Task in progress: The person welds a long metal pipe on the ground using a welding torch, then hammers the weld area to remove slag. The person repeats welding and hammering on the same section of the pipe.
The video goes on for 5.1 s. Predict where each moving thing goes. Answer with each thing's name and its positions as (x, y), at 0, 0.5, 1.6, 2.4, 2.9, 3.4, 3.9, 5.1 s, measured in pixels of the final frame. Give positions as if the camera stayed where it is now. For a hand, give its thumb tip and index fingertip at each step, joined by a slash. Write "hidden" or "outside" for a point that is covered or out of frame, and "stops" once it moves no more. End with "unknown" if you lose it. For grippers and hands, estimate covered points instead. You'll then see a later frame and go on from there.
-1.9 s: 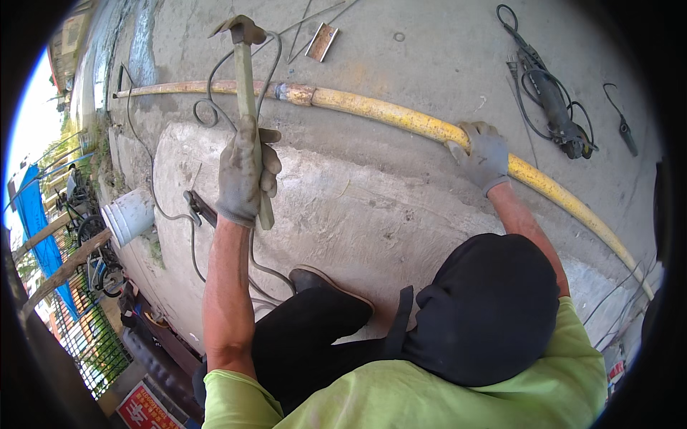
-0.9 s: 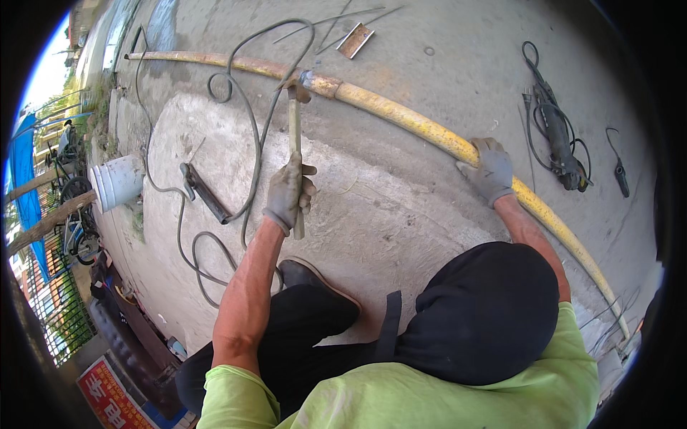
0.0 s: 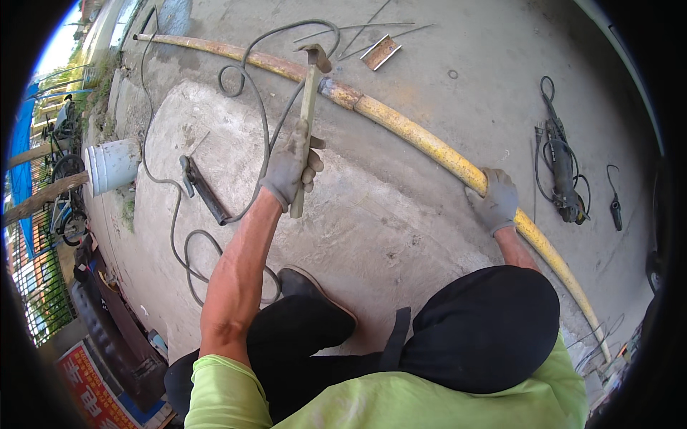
claw hammer with pale handle: (306, 118) (299, 128) (280, 113) (348, 154) (349, 156) (355, 174) (352, 163) (361, 197)
thin welding rod: (534, 184) (534, 184) (534, 184) (534, 184) (534, 184) (534, 184) (534, 184) (522, 155)
left hand: (301, 120)/(319, 148) (298, 135)/(318, 161) (293, 129)/(323, 139) (366, 168)/(365, 176) (375, 174)/(377, 187) (384, 173)/(396, 184) (380, 164)/(392, 176) (379, 205)/(386, 214)
right hand: (472, 191)/(482, 169) (470, 193)/(482, 169) (468, 188)/(478, 166) (466, 186)/(476, 164) (464, 187)/(474, 165) (465, 190)/(474, 168) (466, 188)/(474, 166) (530, 185)/(536, 179)

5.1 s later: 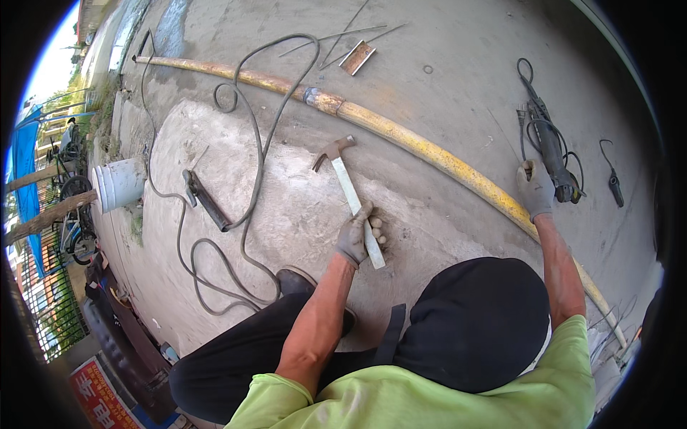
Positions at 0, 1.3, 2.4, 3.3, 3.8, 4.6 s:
claw hammer with pale handle: (351, 196) (304, 94) (332, 201) (271, 81) (266, 69) (285, 99)
left hand: (369, 202)/(377, 211) (303, 121)/(299, 126) (328, 228)/(327, 235) (275, 123)/(271, 123) (269, 111)/(267, 110) (278, 134)/(275, 138)
right hand: (520, 171)/(526, 164) (457, 192)/(465, 167) (457, 189)/(466, 166) (458, 195)/(468, 169) stops

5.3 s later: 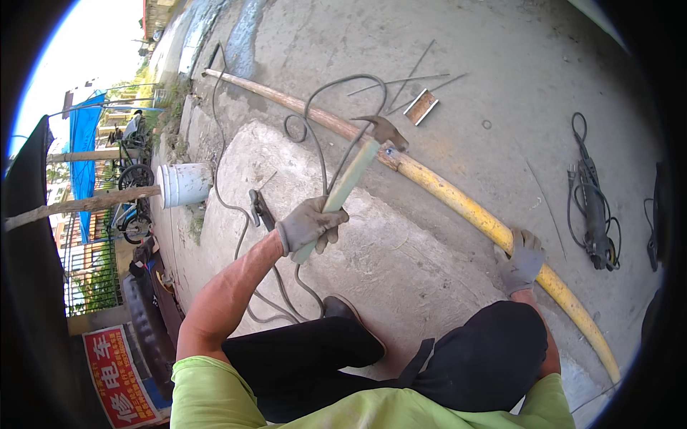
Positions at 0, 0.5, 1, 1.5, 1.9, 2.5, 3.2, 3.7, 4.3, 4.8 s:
claw hammer with pale handle: (343, 188) (374, 274) (378, 266) (377, 269) (382, 268) (372, 271) stops
long yellow rusty metal pipe: (408, 166) (410, 169) (415, 165) (420, 168) (429, 172) (217, 92) stops
left hand: (346, 217)/(342, 219) (359, 304)/(356, 300) (362, 292)/(359, 280) (360, 293)/(361, 283) (365, 284)/(364, 281) (267, 327)/(276, 328) (244, 363)/(259, 362) (179, 225)/(186, 228) (177, 92)/(184, 93) (181, 57)/(185, 56)
right hand: (500, 251)/(514, 230) (501, 247)/(515, 226) (503, 246)/(517, 225) (506, 250)/(520, 227) (507, 254)/(518, 228) (445, 297)/(468, 272) (558, 71)/(586, 94) outside outside outside

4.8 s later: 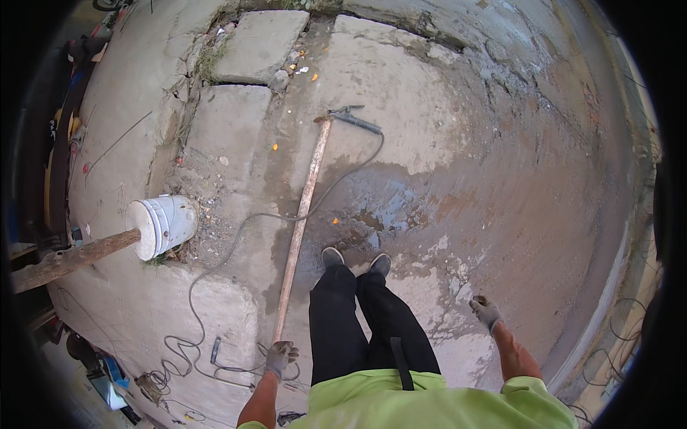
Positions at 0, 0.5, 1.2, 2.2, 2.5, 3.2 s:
welding ground clamp with cable: (354, 119) (354, 119) (351, 118) (338, 112) (336, 114) (337, 122)
left hand: (288, 343)/(290, 344) (335, 216)/(340, 216) (384, 173)/(391, 172) (379, 175)/(388, 173) (377, 174)/(386, 171) (372, 173)/(382, 170)
right hand: (470, 303)/(471, 300) (406, 159)/(409, 139) (359, 126)/(358, 107) (350, 117)/(345, 101) (349, 119)/(344, 102) (344, 126)/(341, 105)

